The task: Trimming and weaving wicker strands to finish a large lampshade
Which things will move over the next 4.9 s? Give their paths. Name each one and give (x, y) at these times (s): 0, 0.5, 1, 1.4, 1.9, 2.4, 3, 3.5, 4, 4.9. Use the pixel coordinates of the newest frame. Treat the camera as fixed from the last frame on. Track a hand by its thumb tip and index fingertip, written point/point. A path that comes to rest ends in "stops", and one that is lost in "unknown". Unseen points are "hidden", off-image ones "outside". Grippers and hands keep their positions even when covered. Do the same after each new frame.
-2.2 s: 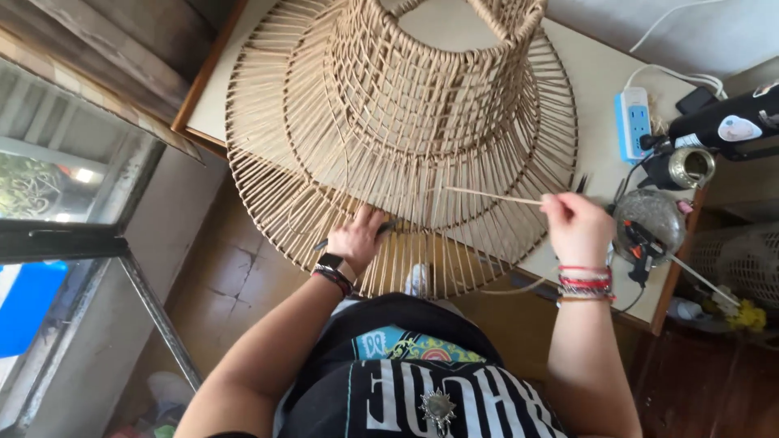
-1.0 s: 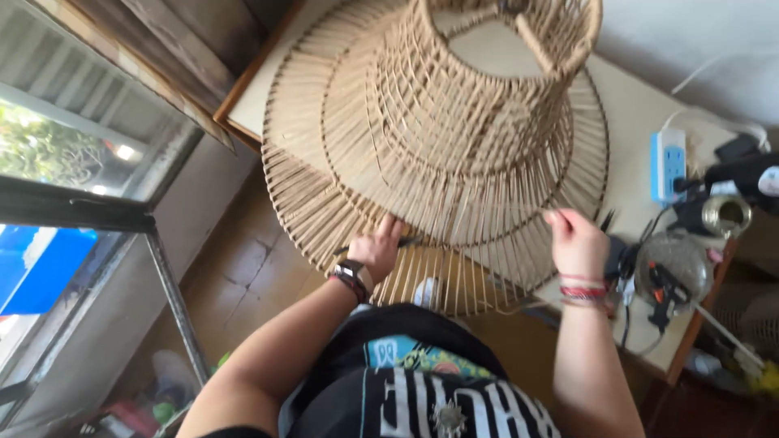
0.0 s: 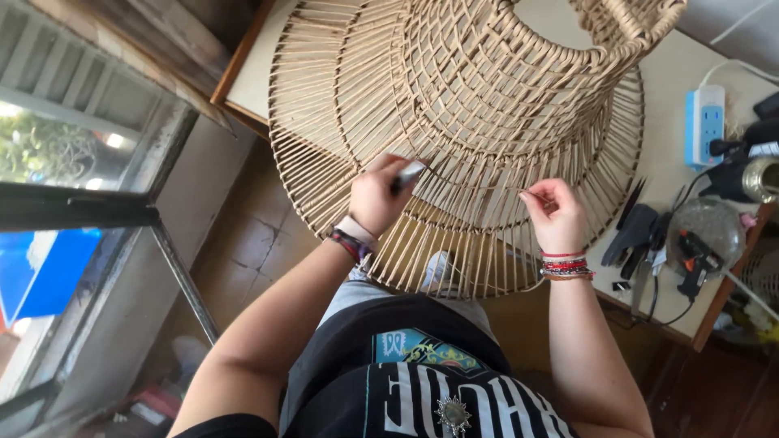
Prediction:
yellow and black pliers: (402, 180) (392, 158) (396, 158) (388, 192) (379, 157) (368, 140) (381, 129) (377, 157) (391, 162) (432, 212)
long thin wicker strand: (511, 190) (506, 203) (504, 198) (496, 195) (499, 190) (458, 186) (457, 189) (456, 188) (457, 187) (507, 198)
left hand: (414, 183)/(413, 167) (424, 162)/(418, 165) (427, 163)/(416, 168) (406, 183)/(416, 164) (390, 153)/(404, 131) (405, 146)/(410, 143) (410, 145)/(396, 146) (404, 163)/(415, 157) (420, 166)/(420, 167) (458, 215)/(481, 193)
right hand: (525, 192)/(533, 191) (517, 213)/(518, 210) (517, 205)/(521, 204) (510, 197)/(522, 201) (510, 189)/(519, 203) (471, 192)/(470, 187) (465, 193)/(469, 193) (461, 205)/(466, 192) (464, 194)/(466, 195) (514, 202)/(519, 201)

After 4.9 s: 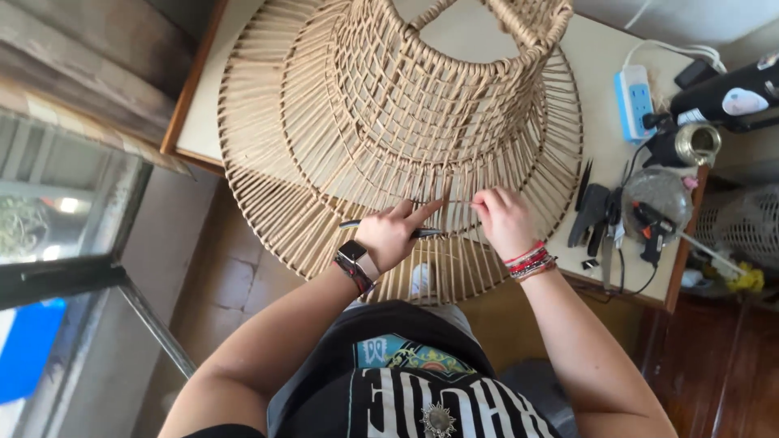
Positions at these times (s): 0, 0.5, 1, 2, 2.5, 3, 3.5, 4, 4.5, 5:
large wicker lampshade: (407, 116) (407, 116) (407, 116) (407, 116) (407, 116) (407, 116) (407, 118) (404, 115) (385, 118) (385, 118)
yellow and black pliers: (394, 229) (414, 217) (364, 236) (390, 245) (420, 232) (417, 239) (346, 211) (284, 128) (313, 187) (372, 263)
long thin wicker strand: (465, 202) (463, 202) (467, 194) (471, 183) (470, 178) (468, 175) (480, 185) (403, 206) (411, 215) (422, 270)
left hand: (420, 227)/(438, 203) (433, 212)/(434, 209) (361, 212)/(358, 173) (384, 227)/(377, 183) (409, 216)/(389, 177) (406, 221)/(384, 179) (355, 203)/(325, 176) (294, 128)/(284, 96) (345, 179)/(354, 159) (402, 258)/(398, 254)
right hand: (473, 205)/(477, 203) (472, 205)/(473, 206) (473, 192)/(498, 207) (477, 181)/(503, 196) (475, 175)/(509, 191) (472, 172)/(503, 190) (491, 192)/(502, 203) (405, 214)/(415, 230) (420, 216)/(417, 229) (441, 290)/(443, 283)

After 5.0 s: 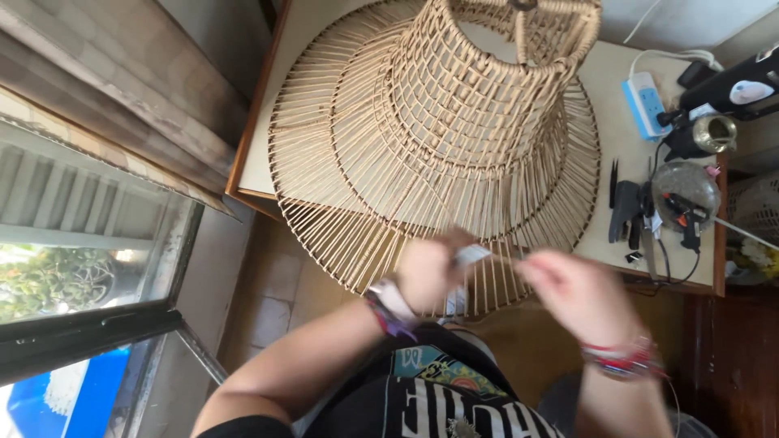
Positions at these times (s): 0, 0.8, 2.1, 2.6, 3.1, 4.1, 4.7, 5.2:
yellow and black pliers: (455, 259) (414, 285) (401, 263) (444, 265) (432, 258) (470, 265) (469, 266) (483, 260)
long thin wicker strand: (504, 259) (449, 277) (341, 234) (318, 203) (314, 196) (337, 205) (351, 208) (356, 203)
left hand: (485, 250)/(478, 248) (422, 286)/(436, 270) (407, 225)/(424, 230) (389, 216)/(386, 215) (392, 214)/(389, 213) (429, 227)/(421, 225) (438, 235)/(431, 244) (448, 229)/(441, 227)
right hand: (525, 274)/(524, 269) (449, 284)/(449, 281) (401, 303)/(412, 275) (451, 294)/(434, 288) (430, 281)/(420, 281) (460, 285)/(468, 283) (480, 291)/(461, 276) (482, 279)/(486, 279)

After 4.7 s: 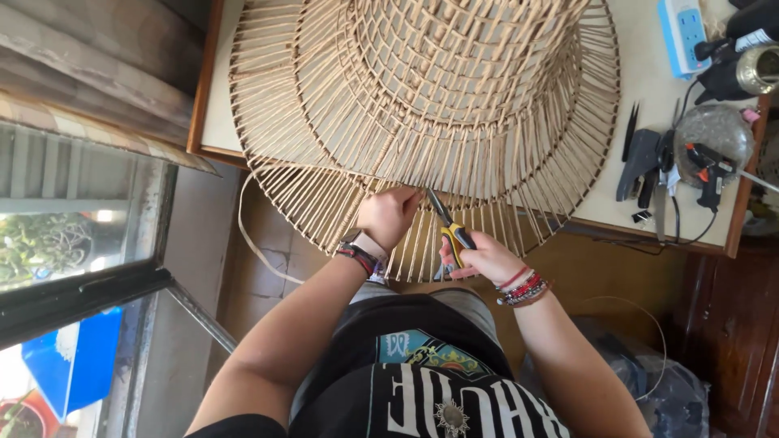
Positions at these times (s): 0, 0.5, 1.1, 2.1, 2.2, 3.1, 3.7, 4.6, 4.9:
yellow and black pliers: (454, 234) (471, 225) (475, 225) (495, 209) (505, 205) (530, 193) (544, 194) (453, 212) (434, 233)
long thin wicker strand: (323, 169) (326, 164) (335, 185) (356, 178) (359, 177) (374, 179) (384, 184) (401, 189) (424, 188)
left hand: (421, 198)/(414, 208) (431, 193)/(424, 190) (445, 196)/(433, 207) (465, 189)/(457, 197) (466, 188)/(459, 189) (480, 180)/(474, 182) (499, 177)/(492, 189) (467, 207)/(459, 203) (462, 224)/(453, 209)
right hand: (464, 262)/(445, 244) (468, 246)/(474, 244) (489, 253)/(467, 240) (514, 234)/(492, 224) (519, 228)/(512, 215) (541, 213)/(538, 199) (571, 218)/(539, 204) (552, 168)/(555, 155) (508, 162)/(511, 163)

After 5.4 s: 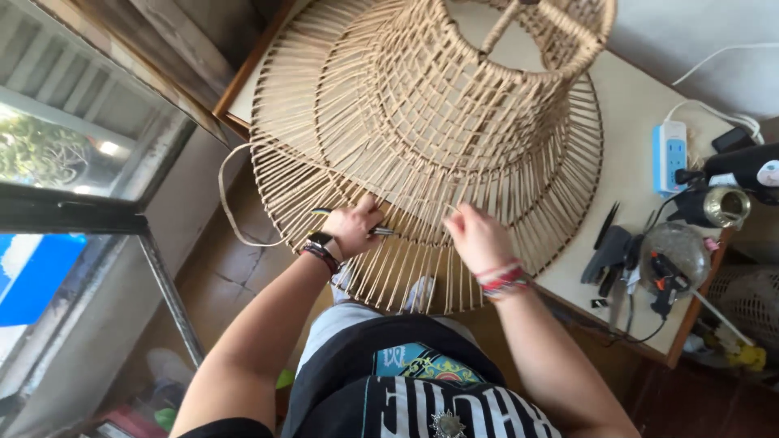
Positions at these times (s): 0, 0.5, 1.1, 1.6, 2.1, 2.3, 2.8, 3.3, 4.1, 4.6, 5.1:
yellow and black pliers: (359, 224) (342, 223) (343, 220) (346, 218) (341, 215) (340, 218) (333, 222) (321, 150) (336, 136) (354, 166) (360, 184)
long thin wicker strand: (420, 203) (415, 204) (515, 226) (451, 204) (430, 197) (501, 216) (468, 219) (434, 201) (437, 206) (434, 208) (437, 201)
left hand: (376, 240)/(376, 223) (365, 236)/(366, 215) (362, 231)/(364, 211) (364, 230)/(365, 209) (361, 230)/(365, 209) (361, 230)/(362, 210) (351, 226)/(366, 209) (350, 152)/(361, 147) (360, 155)/(358, 153) (383, 172)/(379, 173) (374, 183)/(390, 169)
right hand: (440, 223)/(452, 222) (439, 203)/(442, 205) (543, 241)/(542, 242) (454, 219)/(466, 221) (437, 201)/(440, 197) (516, 231)/(519, 233) (477, 219)/(485, 215) (447, 208)/(454, 208) (447, 211)/(442, 224) (440, 214)/(444, 215) (449, 203)/(445, 214)

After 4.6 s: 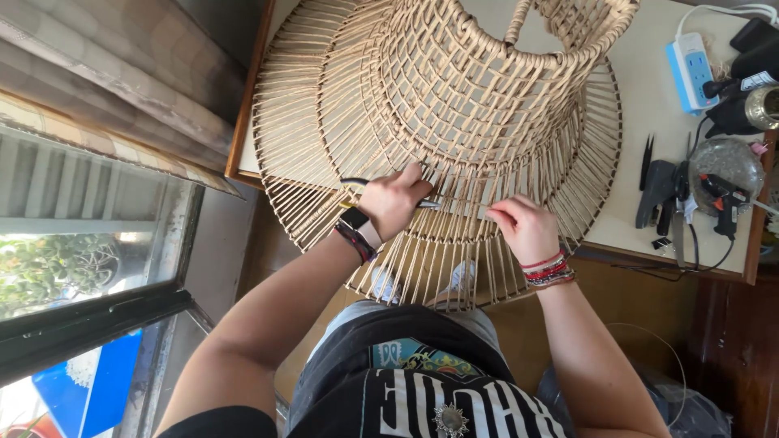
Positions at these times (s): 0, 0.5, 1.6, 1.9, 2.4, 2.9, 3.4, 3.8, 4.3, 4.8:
large wicker lampshade: (442, 119) (442, 119) (442, 119) (442, 119) (442, 119) (445, 116) (462, 110) (453, 120) stops
yellow and black pliers: (394, 195) (404, 210) (402, 226) (437, 237) (433, 241) (377, 206) (346, 149) (372, 194) (439, 249) (342, 245)
long thin wicker strand: (480, 207) (482, 200) (487, 189) (483, 189) (483, 188) (514, 189) (464, 197) (449, 209) (495, 249) (443, 245)
left hand: (426, 192)/(421, 194) (418, 204)/(429, 186) (396, 203)/(391, 163) (430, 218)/(420, 176) (429, 221)/(415, 174) (389, 215)/(372, 172) (351, 154)/(356, 113) (394, 176)/(411, 165) (462, 250)/(470, 239) (346, 242)/(345, 239)
right hand: (489, 212)/(493, 211) (496, 199)/(493, 210) (495, 189)/(508, 214) (488, 193)/(514, 216) (490, 187)/(506, 210) (527, 194)/(534, 194) (466, 212)/(477, 219) (455, 220)/(465, 224) (519, 267)/(520, 260) (511, 270)/(513, 263)

